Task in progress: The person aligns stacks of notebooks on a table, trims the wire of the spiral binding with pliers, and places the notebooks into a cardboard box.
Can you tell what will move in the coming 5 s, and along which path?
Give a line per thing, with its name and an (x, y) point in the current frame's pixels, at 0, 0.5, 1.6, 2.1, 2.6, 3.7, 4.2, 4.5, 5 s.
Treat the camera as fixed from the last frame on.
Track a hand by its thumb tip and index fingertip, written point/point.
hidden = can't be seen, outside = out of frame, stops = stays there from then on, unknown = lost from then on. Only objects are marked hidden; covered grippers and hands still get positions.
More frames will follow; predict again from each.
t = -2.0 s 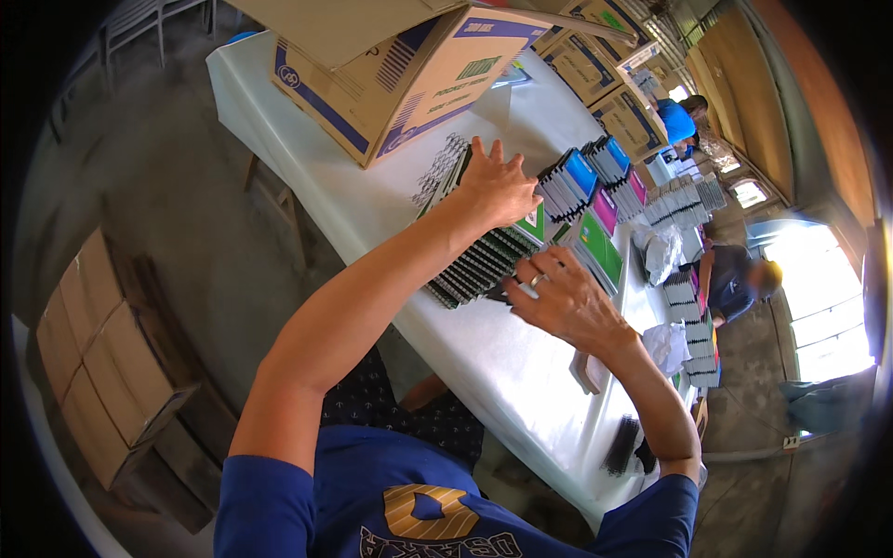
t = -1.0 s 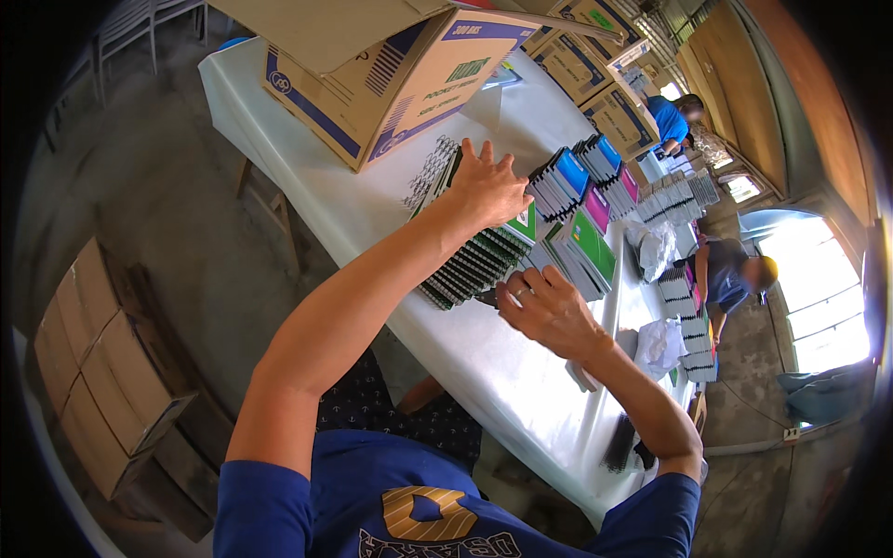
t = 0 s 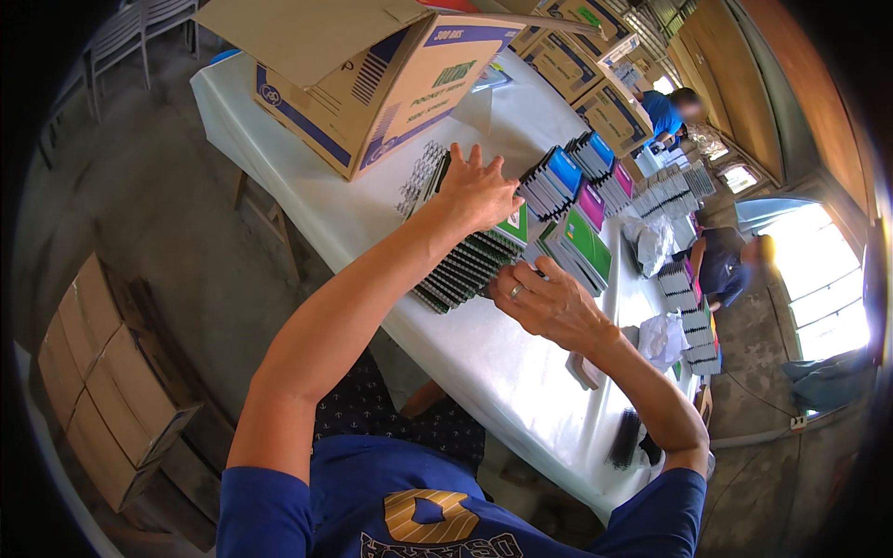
blue-handled pliers: (490, 290) (501, 287) (510, 284) (515, 278) (514, 275) (520, 269) (530, 263) stops
right hand: (519, 300)/(513, 290) (536, 288)/(522, 275) (539, 298)/(532, 284) (547, 283)/(533, 270) (555, 273)/(541, 259) (554, 277)/(536, 265) (570, 265)/(554, 251) (562, 282)/(550, 266) (571, 260)/(551, 248)

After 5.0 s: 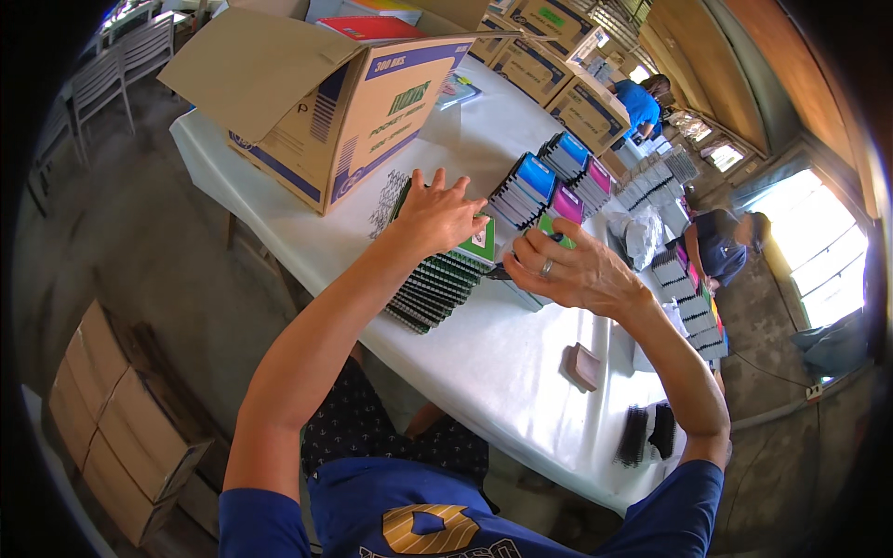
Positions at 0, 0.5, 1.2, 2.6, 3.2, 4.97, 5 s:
blue-handled pliers: (504, 272) (520, 300) (506, 372) (506, 372) (506, 372) (473, 308) (471, 307)
stack of green spiral notebooks: (440, 272) (440, 272) (405, 259) (415, 268) (404, 263) (469, 282) (469, 282)
left hand: (482, 221)/(478, 202) (476, 221)/(473, 200) (353, 268)/(345, 253) (415, 233)/(408, 251) (400, 214)/(395, 233) (484, 285)/(518, 290) (484, 284)/(518, 289)
right hand: (541, 267)/(517, 258) (529, 324)/(542, 294) (465, 205)/(421, 223) (381, 294)/(406, 257) (373, 298)/(398, 268) (499, 303)/(454, 316) (498, 304)/(450, 316)

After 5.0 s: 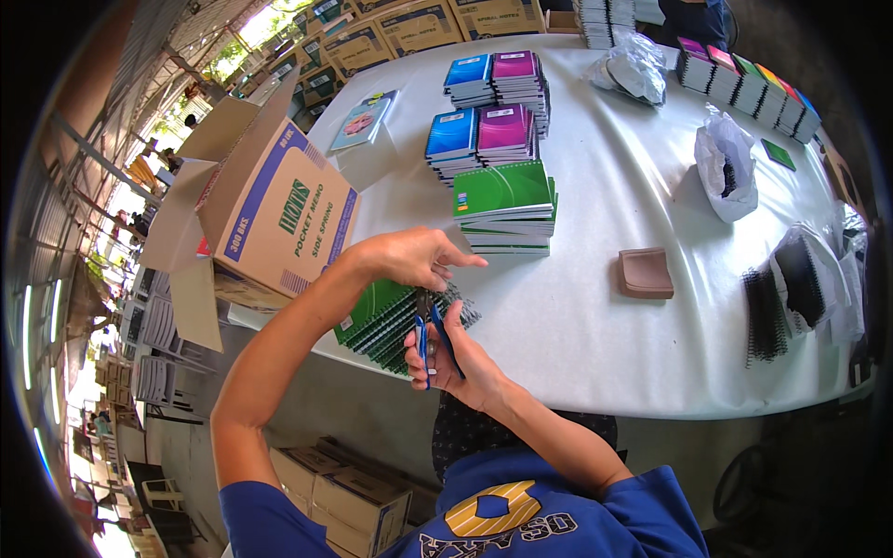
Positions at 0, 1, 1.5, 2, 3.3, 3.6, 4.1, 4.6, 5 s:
blue-handled pliers: (430, 326) (435, 330) (439, 331) (445, 332) (449, 341) (451, 349) (455, 342) (456, 349) (458, 354)
left hand: (442, 291)/(486, 265) (441, 289)/(490, 261) (440, 291)/(488, 261) (447, 294)/(488, 272) (449, 300)/(483, 285) (450, 301)/(485, 288) (451, 303)/(485, 292) (451, 304)/(486, 291) (457, 304)/(496, 289)
right hand: (458, 303)/(410, 349) (465, 309)/(421, 351) (468, 311)/(425, 353) (474, 312)/(435, 352) (474, 322)/(436, 363) (474, 327)/(437, 369) (481, 322)/(443, 361) (480, 326)/(444, 367) (483, 329)/(446, 369)

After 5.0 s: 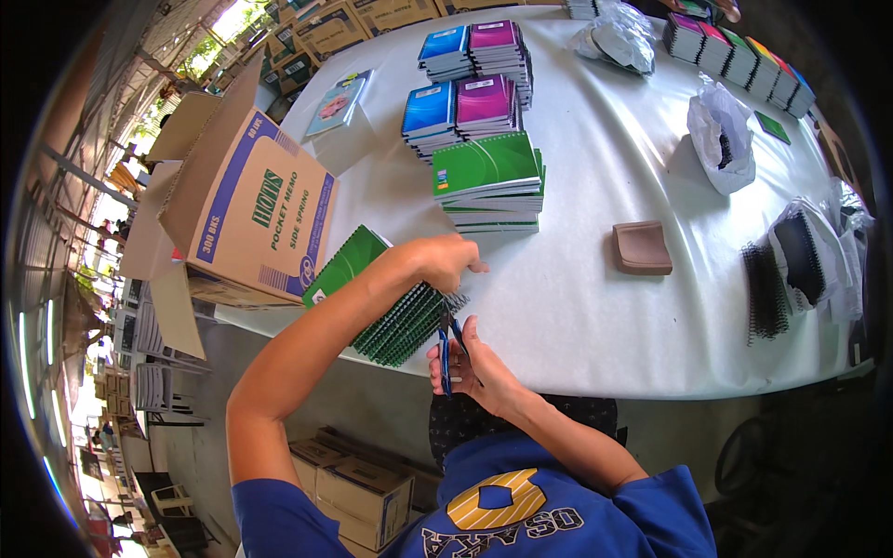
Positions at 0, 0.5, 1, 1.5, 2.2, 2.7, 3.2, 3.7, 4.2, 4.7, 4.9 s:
blue-handled pliers: (448, 340) (452, 345) (457, 338) (454, 348) (461, 342) (462, 344) (464, 344) (464, 338) (576, 289) (591, 297) (591, 297)
bunch of spiral wire offcuts: hidden hidden hidden hidden hidden hidden hidden hidden hidden (434, 265) (492, 289)
left hand: (444, 287)/(484, 268) (445, 292)/(482, 276) (447, 301)/(456, 285) (446, 297)/(466, 286) (456, 287)/(478, 281) (453, 286)/(477, 281) (450, 284)/(482, 277) (453, 284)/(481, 276) (468, 271)/(499, 252) (442, 268)/(464, 220) (490, 294)/(506, 247)
right hand: (472, 313)/(436, 357) (473, 322)/(439, 367) (470, 313)/(448, 360) (474, 326)/(443, 373) (480, 316)/(449, 361) (481, 315)/(453, 363) (481, 313)/(459, 361) (480, 311)/(458, 356) (553, 318)/(578, 263) (495, 318)/(481, 305) (510, 294)/(500, 284)

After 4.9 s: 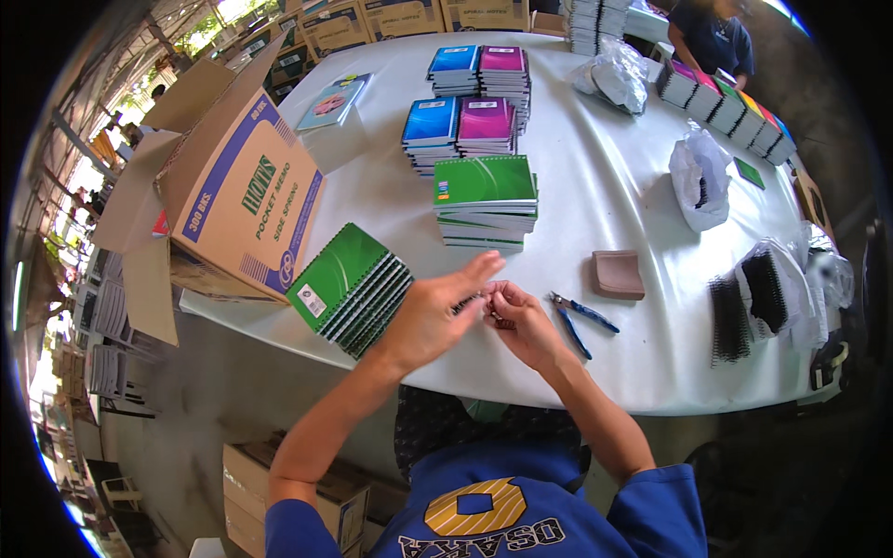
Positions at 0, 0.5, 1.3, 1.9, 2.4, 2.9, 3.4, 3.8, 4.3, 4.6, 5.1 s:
blue-handled pliers: (575, 315) (575, 315) (575, 315) (524, 341) (414, 344) (397, 349) (397, 345) (393, 345) (392, 349) (393, 347) (403, 348)
bunch of spiral wire offcuts: (477, 301) (583, 310) hidden hidden hidden hidden hidden hidden hidden hidden hidden
left hand: (479, 305)/(499, 261) (587, 329)/(607, 301) (392, 380)/(321, 361) (375, 346)/(323, 320) (358, 231)/(353, 205) (372, 235)/(373, 214) stops
right hand: (491, 308)/(482, 297) (598, 279)/(574, 282) (613, 272)/(621, 259) (560, 356)/(538, 328) (465, 330)/(447, 305) (450, 314)/(420, 322) (451, 309)/(422, 321) (449, 312)/(422, 319) (450, 324)/(427, 321) (454, 320)/(427, 319) (470, 340)/(462, 326)

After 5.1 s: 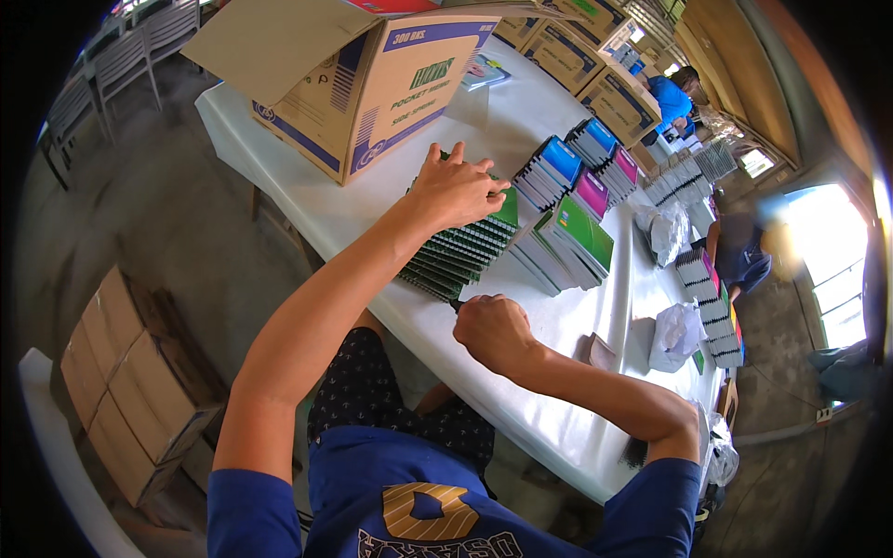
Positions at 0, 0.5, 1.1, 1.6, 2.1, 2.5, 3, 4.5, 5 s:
blue-handled pliers: (458, 306) (471, 296) (473, 287) (476, 287) (481, 284) (474, 284) (473, 289) (492, 273) (488, 271)
right hand: (489, 335)/(488, 320) (501, 304)/(478, 289) (508, 294)/(483, 280) (503, 300)/(493, 288) (514, 282)/(491, 274) (507, 286)/(487, 276) (505, 302)/(507, 297) (522, 278)/(505, 267) (515, 283)/(505, 273)

